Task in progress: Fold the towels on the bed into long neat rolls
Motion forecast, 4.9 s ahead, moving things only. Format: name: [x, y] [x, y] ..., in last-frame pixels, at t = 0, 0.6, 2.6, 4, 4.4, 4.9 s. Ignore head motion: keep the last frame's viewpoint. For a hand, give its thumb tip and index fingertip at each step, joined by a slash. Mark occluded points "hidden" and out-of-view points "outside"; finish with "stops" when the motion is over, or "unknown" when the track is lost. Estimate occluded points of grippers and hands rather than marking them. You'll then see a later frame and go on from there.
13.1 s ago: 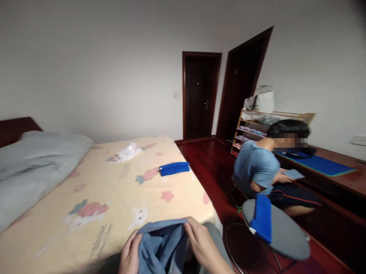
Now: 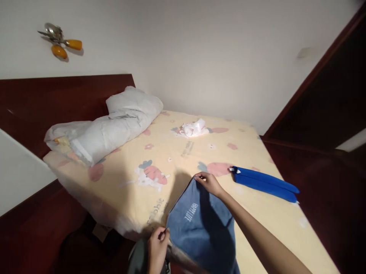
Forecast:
gray-blue towel with white lettering: [203, 228] outside [240, 241] [240, 233] stops
left hand: [169, 227]/[168, 236] [171, 240]/[159, 235] [201, 248]/[192, 246] [199, 237]/[199, 234] [198, 239]/[196, 234] [198, 245]/[196, 240]

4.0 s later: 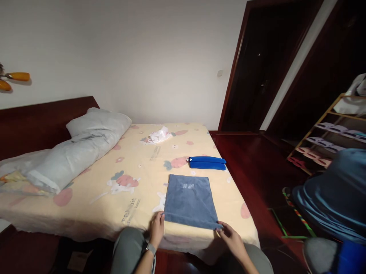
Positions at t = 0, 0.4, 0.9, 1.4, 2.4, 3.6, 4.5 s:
left hand: [163, 215]/[165, 214] [162, 215]/[162, 215] [163, 220]/[163, 219] [163, 217]/[164, 216] [187, 239]/[191, 225] [184, 237]/[189, 219] [157, 223]/[159, 213]
right hand: [218, 229]/[217, 223] [222, 226]/[218, 221] [220, 224]/[218, 223] [222, 222]/[222, 222] [208, 238]/[202, 226] [209, 240]/[205, 222] [223, 234]/[221, 219]

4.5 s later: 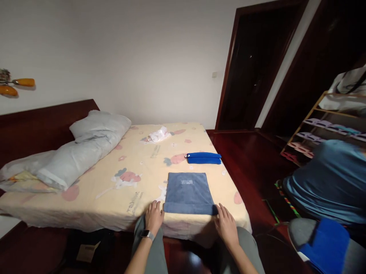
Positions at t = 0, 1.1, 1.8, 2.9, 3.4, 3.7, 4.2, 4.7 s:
left hand: [160, 211]/[161, 202] [163, 215]/[170, 210] [168, 205]/[167, 204] [179, 215]/[184, 206] [182, 216]/[185, 203] [180, 214]/[181, 202] [173, 213]/[171, 201] [165, 211]/[170, 200]
right hand: [218, 217]/[216, 205] [220, 222]/[213, 214] [216, 206]/[214, 205] [214, 207]/[215, 208] [206, 214]/[201, 202] [194, 217]/[191, 204] [212, 218]/[208, 207] [215, 214]/[210, 203]

